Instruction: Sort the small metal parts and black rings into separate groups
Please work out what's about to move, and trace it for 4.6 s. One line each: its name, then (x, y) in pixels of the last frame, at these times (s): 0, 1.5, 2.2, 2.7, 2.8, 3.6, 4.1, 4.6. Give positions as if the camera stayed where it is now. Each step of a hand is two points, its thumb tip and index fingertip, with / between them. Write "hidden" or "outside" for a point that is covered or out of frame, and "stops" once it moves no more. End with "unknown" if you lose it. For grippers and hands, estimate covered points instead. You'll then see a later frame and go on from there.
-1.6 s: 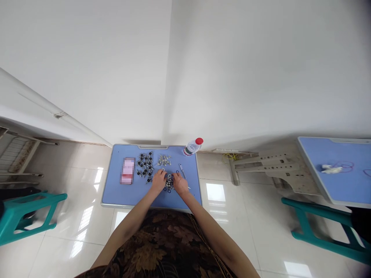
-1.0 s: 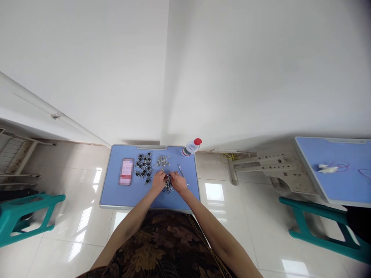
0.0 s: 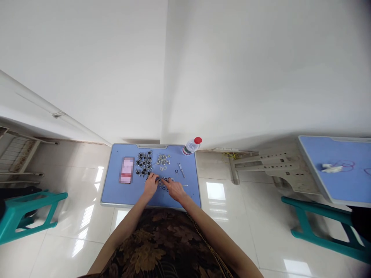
small silver washer: hidden hidden hidden hidden hidden (159, 181) (157, 171) (159, 166)
left hand: (156, 180)/(160, 178) (156, 180)/(160, 177) (159, 186)/(162, 183) (160, 185)/(163, 183) (161, 186)/(162, 184) (159, 186)/(161, 184) (155, 172)/(159, 172) (158, 169)/(161, 167)
right hand: (171, 186)/(162, 179) (172, 177)/(167, 171) (179, 187)/(174, 183) stops

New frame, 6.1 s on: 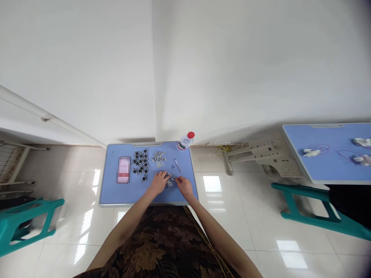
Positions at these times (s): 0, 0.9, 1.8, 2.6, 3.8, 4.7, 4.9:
black ring: (173, 167) hidden (170, 171) (175, 178) hidden hidden hidden
left hand: (164, 180)/(171, 176) (164, 183)/(169, 179) (158, 179)/(163, 170) (159, 182)/(165, 175) (162, 182)/(166, 176) (159, 183)/(163, 176) (159, 182)/(163, 175)
right hand: (176, 179)/(175, 181) (168, 168)/(169, 169) (174, 173)/(169, 173) (179, 178)/(178, 176) (176, 180)/(175, 178) (164, 168)/(163, 169) (166, 166)/(163, 167)

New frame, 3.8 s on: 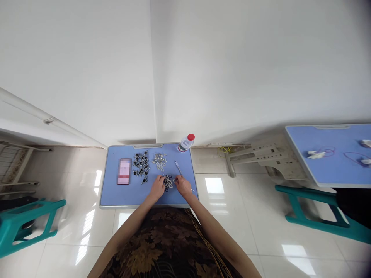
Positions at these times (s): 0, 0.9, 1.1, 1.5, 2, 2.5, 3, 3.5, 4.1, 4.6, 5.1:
small silver washer: hidden hidden hidden hidden hidden hidden (162, 180) (158, 171) hidden hidden hidden
small silver washer: hidden hidden hidden hidden hidden hidden hidden hidden (167, 175) (159, 172) hidden
left hand: (162, 184)/(167, 178) (159, 185)/(163, 178) (159, 184)/(163, 177) (162, 186)/(165, 183) (163, 185)/(165, 184) (164, 184)/(166, 185) (162, 181)/(163, 182) (158, 172)/(158, 174) (165, 175)/(167, 174) (158, 172)/(160, 173) (159, 181)/(161, 180)
right hand: (176, 182)/(175, 180) (164, 169)/(163, 171) (166, 168)/(164, 168) (172, 188)/(173, 185) (172, 187)/(173, 185) (172, 186)/(173, 184) (173, 186)/(173, 184) (173, 186)/(172, 185) (170, 177)/(170, 179) (168, 188)/(166, 184) (167, 189)/(164, 188)

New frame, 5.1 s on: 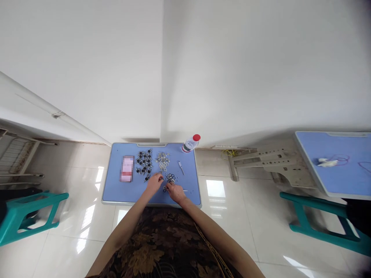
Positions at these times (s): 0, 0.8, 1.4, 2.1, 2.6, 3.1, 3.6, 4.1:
left hand: (161, 181)/(163, 179) (162, 188)/(166, 186) (161, 186)/(165, 186) (158, 191)/(165, 186) (158, 188)/(165, 182) (163, 184)/(165, 184) stops
right hand: (169, 188)/(166, 188) (171, 191)/(168, 187) (169, 188)/(166, 186) (176, 197)/(167, 187) (176, 197)/(168, 186) (176, 195)/(168, 185) (173, 194)/(164, 185) (172, 191)/(166, 181)

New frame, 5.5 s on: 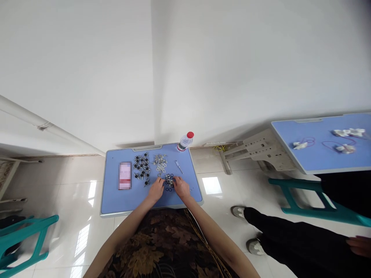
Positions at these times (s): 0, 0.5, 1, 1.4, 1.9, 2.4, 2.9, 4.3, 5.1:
small silver washer: hidden hidden hidden hidden (170, 178) (162, 172) (158, 166) hidden hidden
small silver washer: hidden hidden hidden hidden hidden hidden hidden (168, 177) (156, 166)
left hand: (161, 186)/(166, 182) (164, 184)/(167, 185) (170, 183)/(172, 181) (170, 181)/(172, 183) (168, 181)/(171, 182) (161, 173)/(163, 173) (156, 169)/(160, 166) (166, 181)/(168, 183) (155, 167)/(157, 167)

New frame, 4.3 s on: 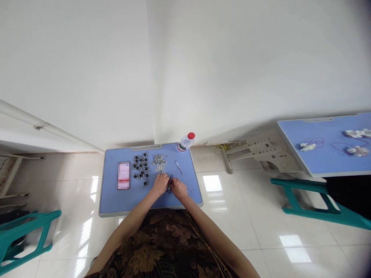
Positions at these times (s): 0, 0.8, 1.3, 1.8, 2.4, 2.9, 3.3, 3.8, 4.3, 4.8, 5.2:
small silver washer: (168, 177) (156, 166) hidden hidden hidden hidden hidden hidden hidden hidden hidden
small silver washer: hidden hidden hidden hidden hidden (170, 176) (160, 170) (157, 168) hidden hidden hidden
left hand: (166, 181)/(168, 183) (155, 167)/(156, 167) (166, 178)/(167, 176) (164, 176)/(167, 176) (165, 178)/(167, 178) (167, 177)/(169, 178) (159, 170)/(160, 171) (156, 170)/(159, 168) (153, 196)/(157, 191) (162, 189)/(165, 186) (159, 196)/(162, 192)
right hand: (172, 184)/(171, 183) (168, 177)/(166, 176) (172, 179)/(170, 174) (172, 178)/(169, 175) (173, 178)/(170, 178) (173, 178)/(171, 178) (172, 178)/(172, 179) (173, 180)/(170, 180) (178, 190)/(177, 188) (173, 187)/(169, 185) (170, 187)/(168, 183)

